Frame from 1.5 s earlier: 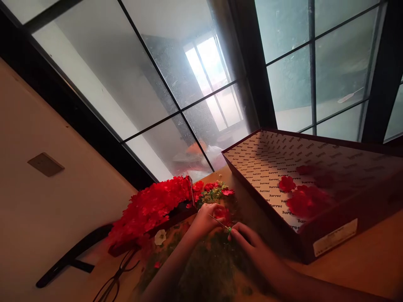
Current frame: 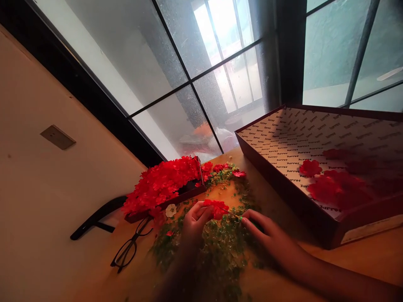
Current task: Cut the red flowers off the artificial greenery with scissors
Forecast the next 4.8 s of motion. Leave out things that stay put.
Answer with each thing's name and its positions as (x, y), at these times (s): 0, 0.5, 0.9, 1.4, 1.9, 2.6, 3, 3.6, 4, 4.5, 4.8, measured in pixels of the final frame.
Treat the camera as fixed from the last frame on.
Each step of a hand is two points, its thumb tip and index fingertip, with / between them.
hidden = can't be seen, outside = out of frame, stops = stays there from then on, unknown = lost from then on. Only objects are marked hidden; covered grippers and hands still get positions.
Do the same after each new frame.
green-handled needle tool: (241, 219) (241, 221) (242, 219) (245, 222) (249, 232) (251, 205) (253, 200) (247, 208) (248, 214) stops
red fabric flower: (217, 209) (217, 209) (221, 210) (234, 219) (241, 231) (245, 202) (248, 196) (242, 205) (239, 211) stops
left hand: (214, 206)/(213, 205) (213, 207)/(215, 211) (218, 213)/(218, 211) (215, 210)/(218, 207) (237, 237)/(235, 234) (205, 199)/(207, 199) (226, 189)/(228, 187) (221, 196)/(217, 193) (221, 202)/(216, 200) (224, 207)/(219, 204) (221, 206)/(216, 202)
right hand: (242, 221)/(241, 228) (242, 224)/(240, 230) (242, 223)/(240, 228) (241, 222)/(234, 219) (239, 234)/(240, 243) (251, 207)/(247, 214) (256, 199)/(252, 207) (249, 206)/(246, 215) (246, 214)/(242, 223) stops

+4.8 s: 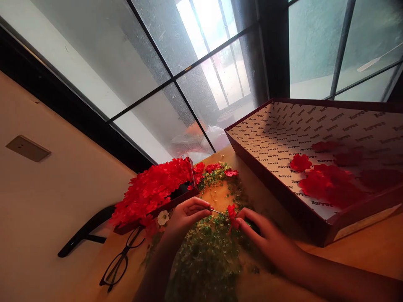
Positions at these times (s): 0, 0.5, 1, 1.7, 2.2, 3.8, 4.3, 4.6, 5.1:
green-handled needle tool: (241, 219) (241, 219) (240, 221) (243, 229) (237, 230) (238, 213) (237, 207) (237, 204) (236, 199)
red fabric flower: (232, 216) (233, 217) (232, 219) (237, 226) (228, 225) (246, 219) hidden hidden hidden
left hand: (212, 211)/(208, 208) (213, 214)/(212, 210) (223, 222)/(222, 217) (232, 231)/(231, 228) (222, 226)/(221, 223) outside unknown
right hand: (237, 221)/(235, 229) (237, 221)/(236, 228) (236, 223)/(234, 230) (236, 232)/(229, 233) (234, 235)/(230, 236) (242, 237)/(235, 212) unknown

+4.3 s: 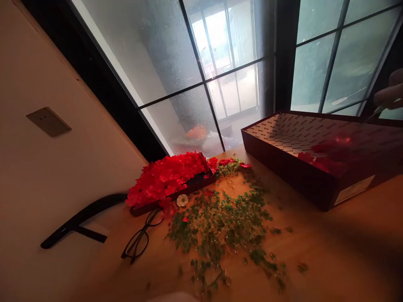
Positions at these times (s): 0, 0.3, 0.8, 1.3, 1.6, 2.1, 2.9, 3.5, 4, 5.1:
green-handled needle tool: (266, 177) (263, 177) (258, 178) (251, 192) (251, 192) (256, 186) (256, 187) (254, 191) (256, 195) (250, 196)

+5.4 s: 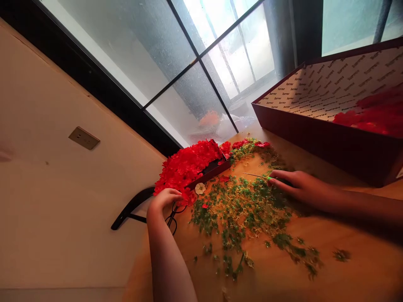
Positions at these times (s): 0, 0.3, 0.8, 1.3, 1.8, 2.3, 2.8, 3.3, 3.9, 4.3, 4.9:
green-handled needle tool: (268, 178) (268, 178) (268, 179) (269, 183) (272, 177) (270, 175) (270, 176) (276, 174) (282, 182) (286, 163) (276, 176)
red fabric flower: (188, 198) (189, 199) (194, 199) (224, 172) (242, 170) (243, 168) (246, 167) (268, 173) (277, 181) (277, 160) (271, 175)
left hand: (184, 197)/(183, 198) (188, 199)/(188, 200) (192, 199)/(196, 196) (224, 172)/(221, 173) (242, 168)/(239, 171) (243, 168)/(239, 169) (247, 169)/(243, 167) (258, 168)/(259, 166) (272, 182)/(271, 181) (225, 166)/(227, 166) (235, 170)/(235, 169)
right hand: (270, 182)/(270, 186) (270, 183)/(269, 187) (270, 184)/(269, 187) (272, 188)/(270, 193) (274, 180)/(272, 186) (273, 179)/(269, 183) (272, 178)/(269, 182) (273, 177)/(266, 177) (275, 186)/(271, 188) (276, 164)/(271, 166) (271, 179)/(265, 178)

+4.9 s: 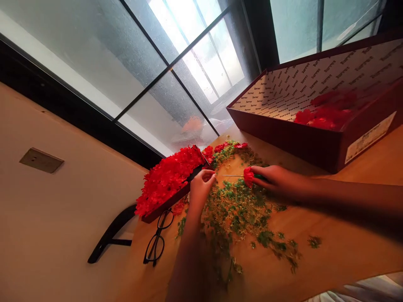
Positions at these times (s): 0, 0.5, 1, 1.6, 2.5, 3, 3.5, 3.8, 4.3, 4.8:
green-handled needle tool: (254, 176) (254, 174) (253, 174) (252, 177) (263, 149) (256, 160) (250, 168) (247, 173) (246, 177) (246, 179)
red fabric flower: (249, 176) (249, 173) (248, 173) (246, 176) (255, 146) hidden hidden hidden hidden hidden
left hand: (217, 175)/(217, 174) (223, 172)/(225, 170) (224, 171)/(225, 169) (239, 179)/(239, 177) (182, 170)/(184, 166) (187, 183)/(190, 183) (218, 188)/(219, 187) (214, 182)/(215, 178) (222, 178)/(220, 170) (228, 180)/(226, 170)
right hand: (249, 180)/(245, 179) (250, 177)/(245, 176) (251, 179)/(246, 176) (251, 181)/(245, 181) (254, 152)/(254, 156) unknown

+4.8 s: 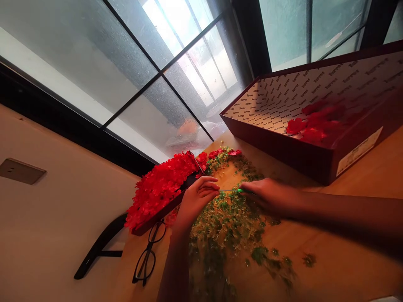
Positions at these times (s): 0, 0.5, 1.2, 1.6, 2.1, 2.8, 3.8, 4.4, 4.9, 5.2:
red fabric flower: hidden hidden (171, 220) (171, 220) (171, 220) (167, 223) (175, 224) (210, 192) (213, 188) (215, 187)
left hand: (221, 193)/(219, 182) (231, 192)/(233, 191) (228, 194)/(226, 183) (150, 204)/(152, 202) (161, 204)/(163, 205) (163, 216)/(164, 216) (173, 226)/(172, 225) (210, 191)/(210, 188) (211, 189)/(211, 188) (212, 186)/(214, 185)

